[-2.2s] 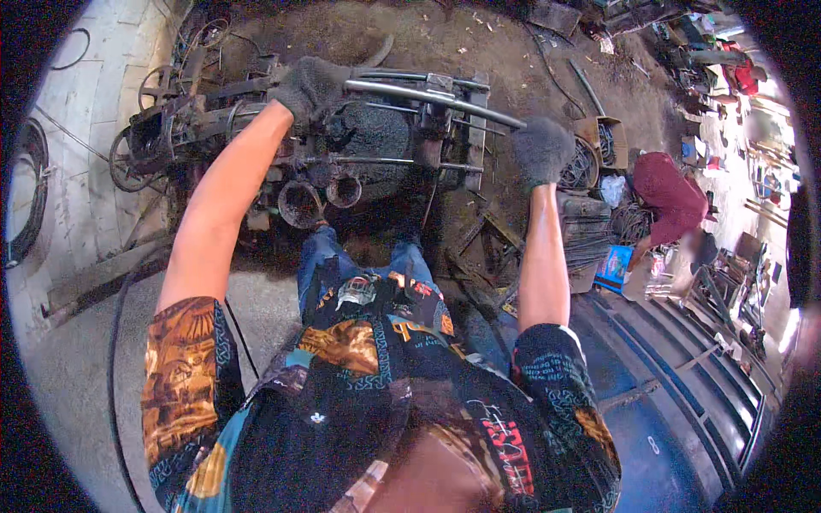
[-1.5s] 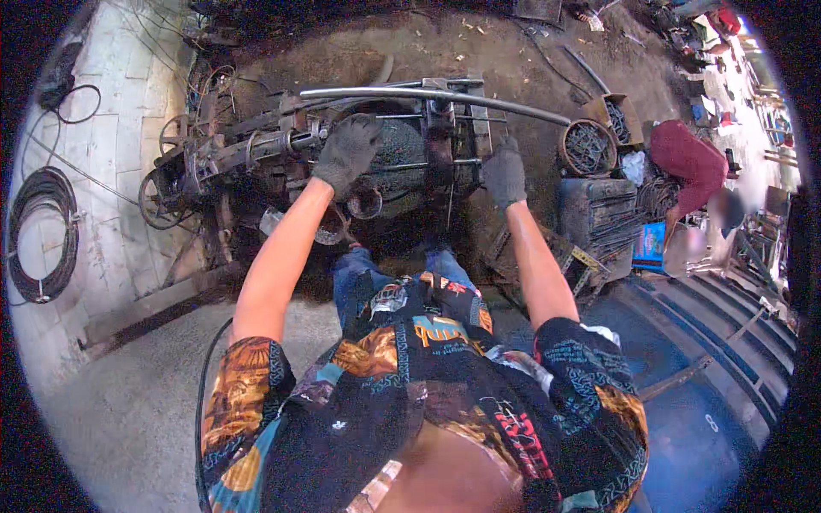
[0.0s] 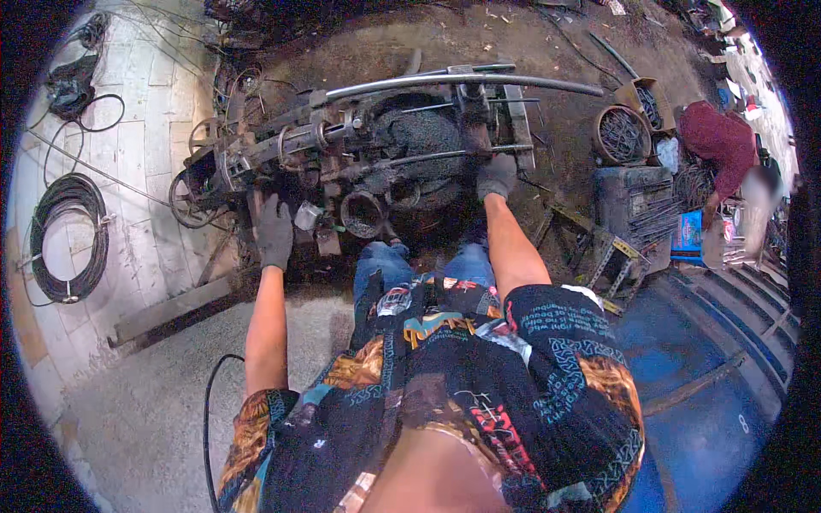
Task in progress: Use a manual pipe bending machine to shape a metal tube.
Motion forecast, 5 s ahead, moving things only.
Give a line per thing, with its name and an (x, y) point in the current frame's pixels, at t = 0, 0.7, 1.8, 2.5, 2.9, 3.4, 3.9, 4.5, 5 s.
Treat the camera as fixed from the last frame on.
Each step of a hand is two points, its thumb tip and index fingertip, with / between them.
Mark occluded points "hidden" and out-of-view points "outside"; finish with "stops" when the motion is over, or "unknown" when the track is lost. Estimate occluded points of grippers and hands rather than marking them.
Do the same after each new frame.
red-handled scraper tool: hidden (459, 185) (428, 141) (426, 135) (428, 147) (426, 149) (431, 151) (430, 127) (432, 128)
left hand: (284, 206)/(273, 195) (307, 127)/(301, 111) (306, 116)/(305, 109) stops
right hand: (488, 156)/(492, 161) (456, 211)/(452, 211) (426, 161)/(428, 164) (422, 155)/(427, 160) (425, 168)/(429, 168) (425, 159)/(427, 171) (427, 172)/(429, 171) (429, 154)/(433, 154) (431, 149)/(434, 158)

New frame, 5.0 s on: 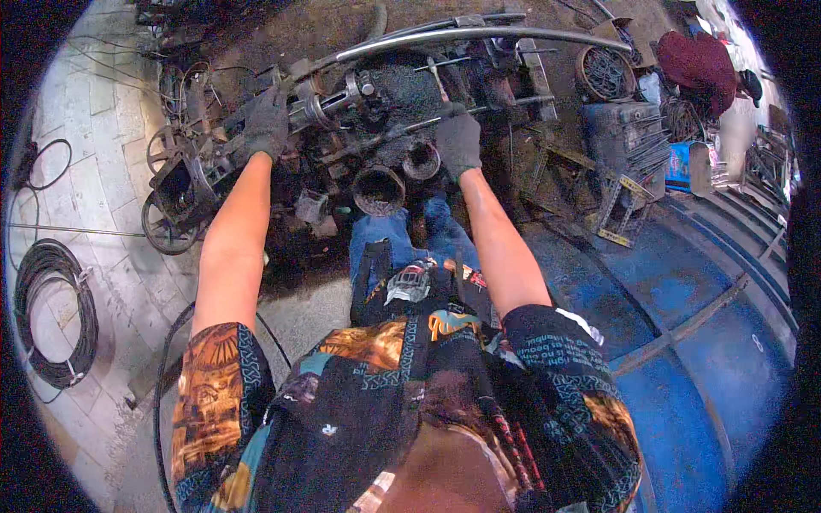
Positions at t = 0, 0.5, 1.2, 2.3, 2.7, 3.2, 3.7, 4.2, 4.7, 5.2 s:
red-handled scraper tool: (439, 85) (438, 83) (450, 98) (457, 108) (452, 88) (453, 82) (450, 81) (453, 102) (438, 98) (418, 93)
right hand: (443, 108)/(444, 117) (440, 111)/(442, 113) (450, 120)/(453, 122) (457, 125)/(459, 134) (448, 111)/(453, 112) (452, 103)/(453, 109) (453, 108)/(455, 108) (453, 115)/(445, 120) (436, 98)/(426, 99) (413, 120)/(415, 116)

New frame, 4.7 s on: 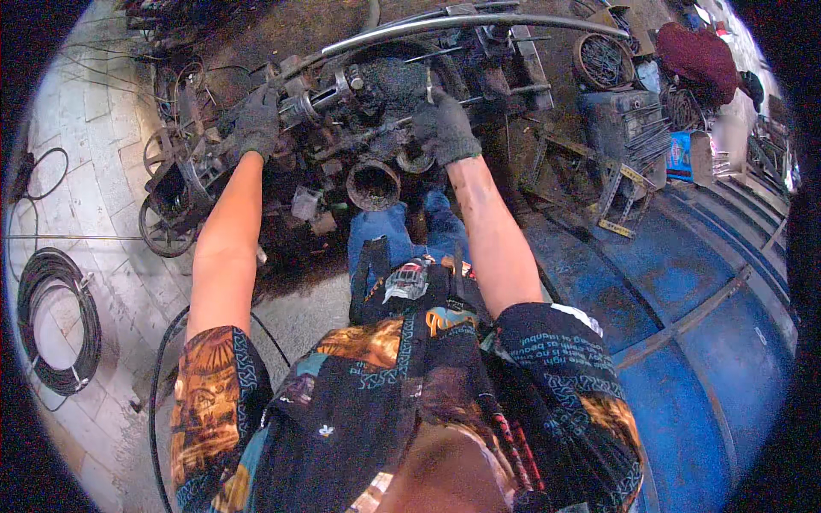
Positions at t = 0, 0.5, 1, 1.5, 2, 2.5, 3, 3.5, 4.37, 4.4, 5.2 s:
red-handled scraper tool: (430, 90) (408, 86) (447, 73) (448, 101) (379, 108) (520, 117) (518, 111) (515, 108) hidden hidden hidden
thin metal rod: hidden hidden hidden hidden (507, 138) hidden hidden hidden (498, 189) (499, 195) (311, 231)
left hand: (274, 93)/(266, 85) (272, 91)/(267, 86) (273, 93)/(264, 85) (273, 92)/(264, 85) (272, 94)/(265, 86) (270, 93)/(267, 83) (266, 97)/(265, 89) (269, 97)/(265, 88) (277, 89)/(270, 80) (279, 89)/(273, 81) (151, 214)/(143, 213)
right hand: (427, 89)/(417, 90) (404, 113)/(407, 109) (447, 90)/(448, 97) (445, 114)/(441, 121) (395, 133)/(389, 138) (517, 126)/(519, 121) (513, 115)/(514, 116) (495, 124)/(502, 107) (505, 193)/(507, 184) (505, 199)/(506, 190) (309, 210)/(307, 192)

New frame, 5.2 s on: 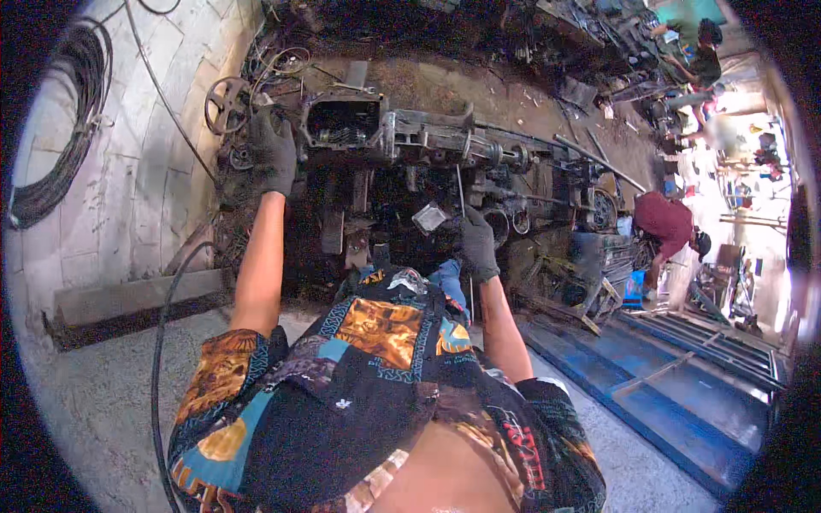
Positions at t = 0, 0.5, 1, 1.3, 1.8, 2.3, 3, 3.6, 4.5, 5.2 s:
thin metal rod: (464, 231) (416, 199) (404, 184) (402, 185) (401, 151) (449, 155) (418, 164) (405, 149) (423, 172) (444, 121)
spoked machine drive wheel: (266, 139) (286, 140) (287, 143) stops
left hand: (290, 118)/(273, 110) (283, 123)/(269, 117) (282, 128)/(268, 124) (281, 129)/(268, 126) (280, 134)/(268, 130) (281, 117)/(271, 115) (281, 117)/(269, 118) (282, 120)/(272, 122) (281, 119)/(274, 119) (279, 121)/(273, 126)
right hand: (457, 218)/(455, 206) (388, 155)/(390, 147) (384, 148)/(386, 150) (380, 146)/(384, 148) (389, 152)/(391, 150) (429, 129)/(433, 106) (398, 168)/(390, 161) (392, 153)/(389, 139) (375, 162)/(381, 156) (392, 144)/(397, 148)

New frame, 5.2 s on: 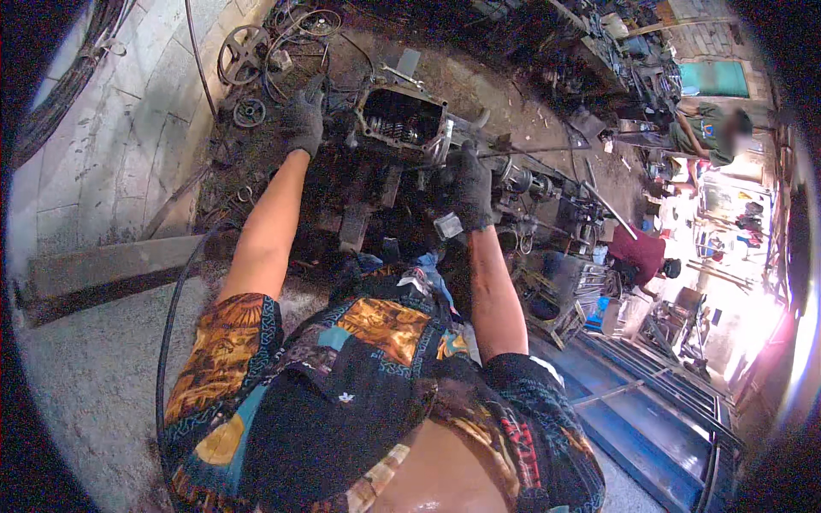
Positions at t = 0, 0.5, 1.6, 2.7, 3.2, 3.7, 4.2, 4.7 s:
thin metal rod: (509, 151) (495, 153) (460, 168) (463, 179) (465, 184) (482, 163) (523, 181) (545, 267)
left hand: (321, 92)/(308, 94) (324, 94)/(314, 84) (320, 93)/(312, 88) (312, 102)/(310, 105) (308, 152)/(288, 145) (303, 144)/(288, 128) (302, 123)/(280, 111) (382, 123)/(364, 103)
right hand: (449, 155)/(451, 159) (431, 134)/(430, 138) (401, 144)/(404, 144) (409, 143)/(415, 148) (414, 145)/(415, 152) (429, 136)/(423, 140) (476, 202)/(477, 194) (533, 286)/(529, 285)

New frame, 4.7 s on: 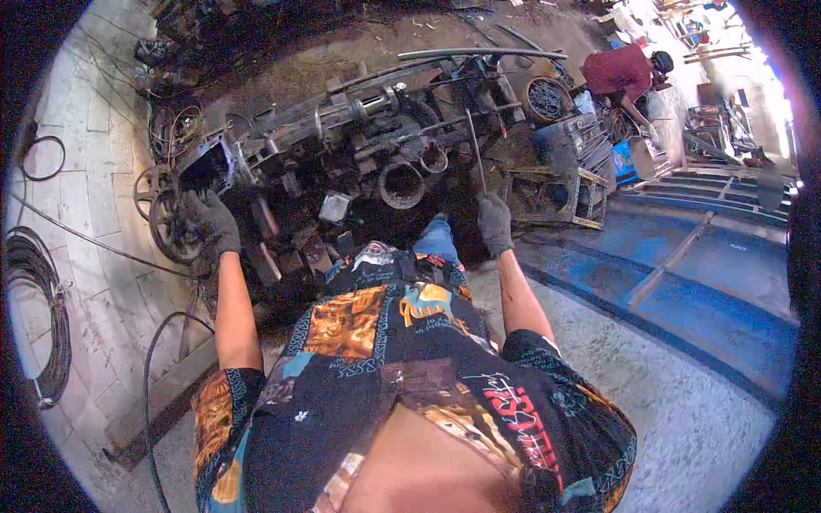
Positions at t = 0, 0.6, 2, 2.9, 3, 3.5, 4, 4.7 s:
long steel tube: (488, 51) (488, 51) (477, 54) (476, 59) (476, 58) (474, 58) (464, 60) (459, 61)
thin metal rod: (480, 167) (485, 132) hidden hidden hidden hidden hidden hidden
sliding vise carriage: (486, 83) (486, 83) (477, 82) (476, 85) (477, 84) (478, 84) (468, 85) (463, 86)
left hand: (208, 190)/(189, 189) (336, 166)/(312, 154) (370, 253)/(362, 243) (330, 252)/(331, 251) (333, 249)/(331, 244) (302, 190)/(285, 191) (304, 108)/(296, 103) (288, 117)/(279, 111)
right hand: (479, 198)/(478, 197) (478, 141)/(475, 132) (480, 77)/(481, 69) (490, 87)/(487, 75) (486, 81)/(483, 67) (476, 64)/(470, 55) (470, 65)/(461, 60) (457, 70)/(449, 63)

